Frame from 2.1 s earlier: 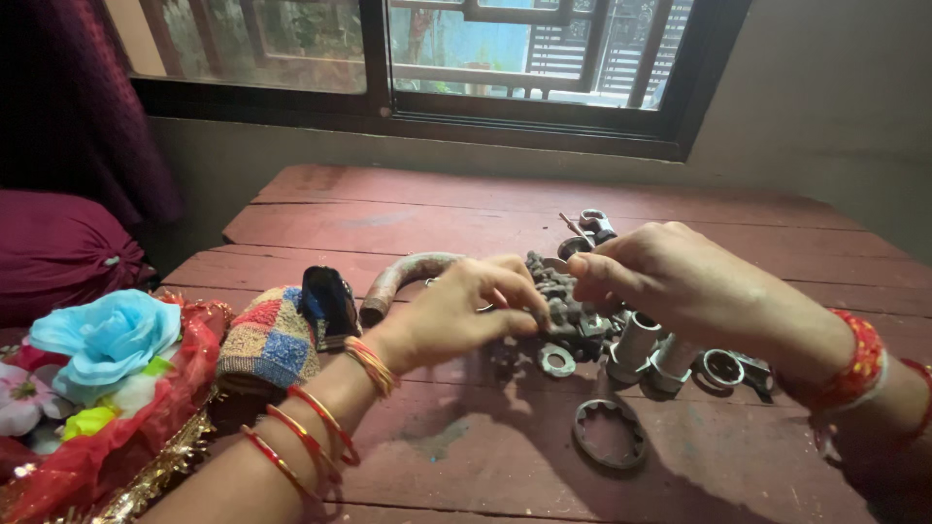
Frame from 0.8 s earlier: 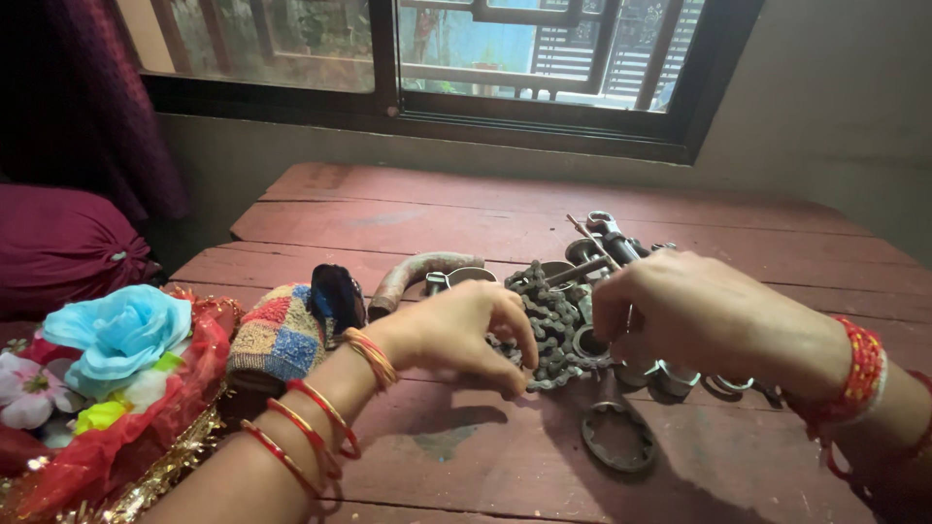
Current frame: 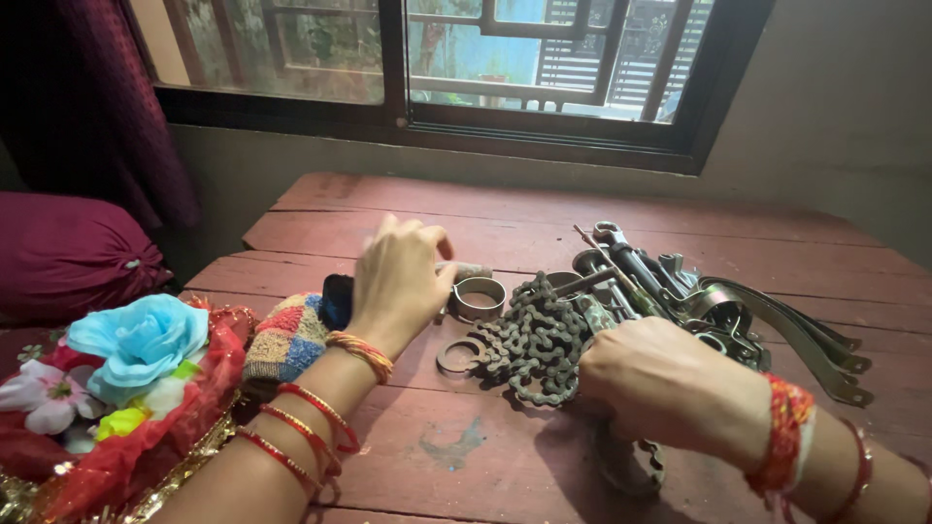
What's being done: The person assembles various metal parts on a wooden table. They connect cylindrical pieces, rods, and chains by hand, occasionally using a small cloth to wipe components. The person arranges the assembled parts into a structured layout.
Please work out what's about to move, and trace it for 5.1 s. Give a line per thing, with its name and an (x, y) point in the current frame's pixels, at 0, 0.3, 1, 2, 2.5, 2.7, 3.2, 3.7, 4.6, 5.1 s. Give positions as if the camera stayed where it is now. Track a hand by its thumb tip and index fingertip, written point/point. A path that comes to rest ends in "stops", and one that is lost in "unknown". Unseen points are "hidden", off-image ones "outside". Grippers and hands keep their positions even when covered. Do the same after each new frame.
dark metal roller chain: (533, 344) (533, 344) (533, 344) (533, 344) (533, 344) (548, 347) (536, 347) (529, 330) (534, 330) (529, 313)
multicolored checkered cloth: (294, 338) (323, 365) (449, 288) (616, 260) (632, 264) (645, 266) (627, 283) (625, 259) (606, 222) (610, 252)
dark notched metal ring: (629, 460) (625, 377) stops
left hand: (450, 267)/(441, 262) (411, 299)/(341, 251) (427, 167)/(421, 175) (527, 316)/(519, 283) (525, 319)/(514, 267) (525, 299)/(514, 268) (518, 287)/(514, 282) (518, 232)/(523, 230) (526, 236)/(497, 183) (502, 191)/(492, 216)
right hand: (618, 420)/(619, 407) (617, 309)/(624, 300) (550, 328)/(557, 189) (601, 251)/(616, 193) (615, 233)/(605, 183) (633, 225)/(593, 200) (582, 249)/(597, 231) (601, 235)/(596, 178) (578, 216)/(571, 149) (579, 239)/(573, 195)

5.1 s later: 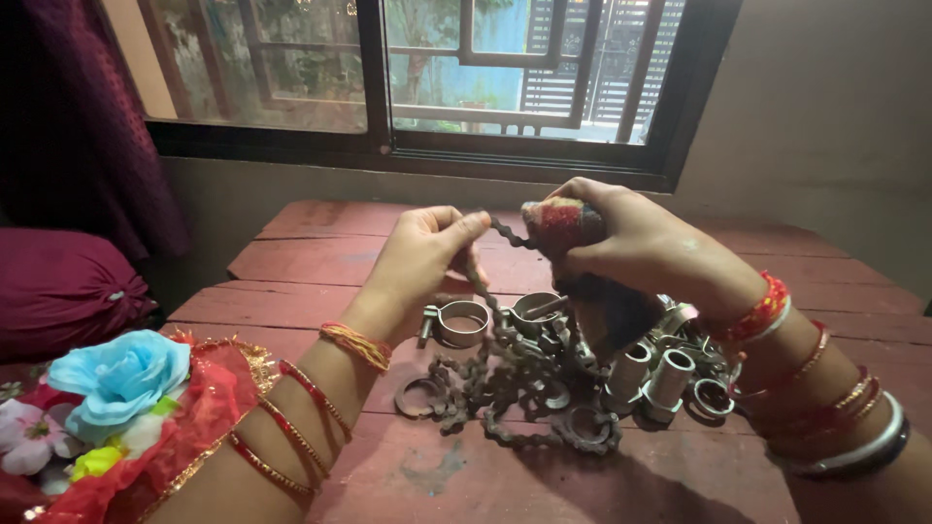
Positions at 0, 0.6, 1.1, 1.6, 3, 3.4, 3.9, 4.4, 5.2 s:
dark metal roller chain: (510, 338) (468, 362) (500, 299) (492, 265) (529, 228) (476, 231) (484, 246) (502, 222) (479, 266)
multicolored checkered cloth: (585, 277) (575, 376) (490, 445) stops
left hand: (480, 219)/(472, 243) (419, 225)/(424, 242) (457, 200)/(470, 208) (434, 261)/(444, 265) (534, 248)/(520, 221) (451, 174)/(456, 193) (443, 235)/(435, 236) (541, 259)/(539, 241) (418, 259)/(430, 240)
right hand: (556, 264)/(549, 221) (526, 383)/(481, 322) (497, 301)/(484, 280) (531, 223)/(523, 238) (527, 203)/(511, 207) (499, 289)/(488, 272) (542, 213)/(521, 220) (518, 220)/(502, 221) (532, 232)/(514, 230)

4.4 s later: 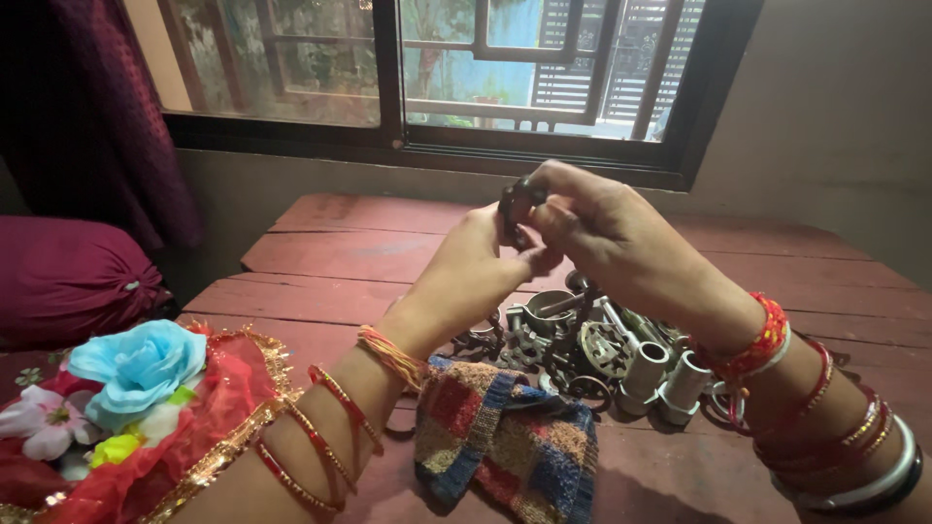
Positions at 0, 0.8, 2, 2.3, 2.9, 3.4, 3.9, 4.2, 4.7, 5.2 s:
dark metal roller chain: (521, 215) (495, 260) (491, 200) (492, 201) (515, 220) (518, 244) (516, 255) (517, 259) (516, 269) (470, 358)
multicolored checkered cloth: (504, 440) (504, 440) (504, 440) (504, 440) (504, 440) (504, 440) (504, 440) (508, 441) (629, 229) (534, 270)
left hand: (560, 254)/(558, 236) (433, 252)/(444, 234) (442, 178)/(459, 185) (453, 213)/(464, 230) (551, 253)/(545, 241) (509, 240)/(495, 237) (509, 234)/(493, 234) (506, 228)/(486, 234) (513, 235)/(492, 241) (518, 215)/(507, 236)
right hand: (538, 214)/(521, 215) (550, 226)/(531, 224) (544, 264)/(534, 265) (570, 225)/(560, 219) (545, 235)/(532, 213) (543, 277)/(531, 261) (511, 317)/(546, 272) (490, 449)/(417, 365) (627, 220)/(602, 167) (506, 264)/(498, 174)

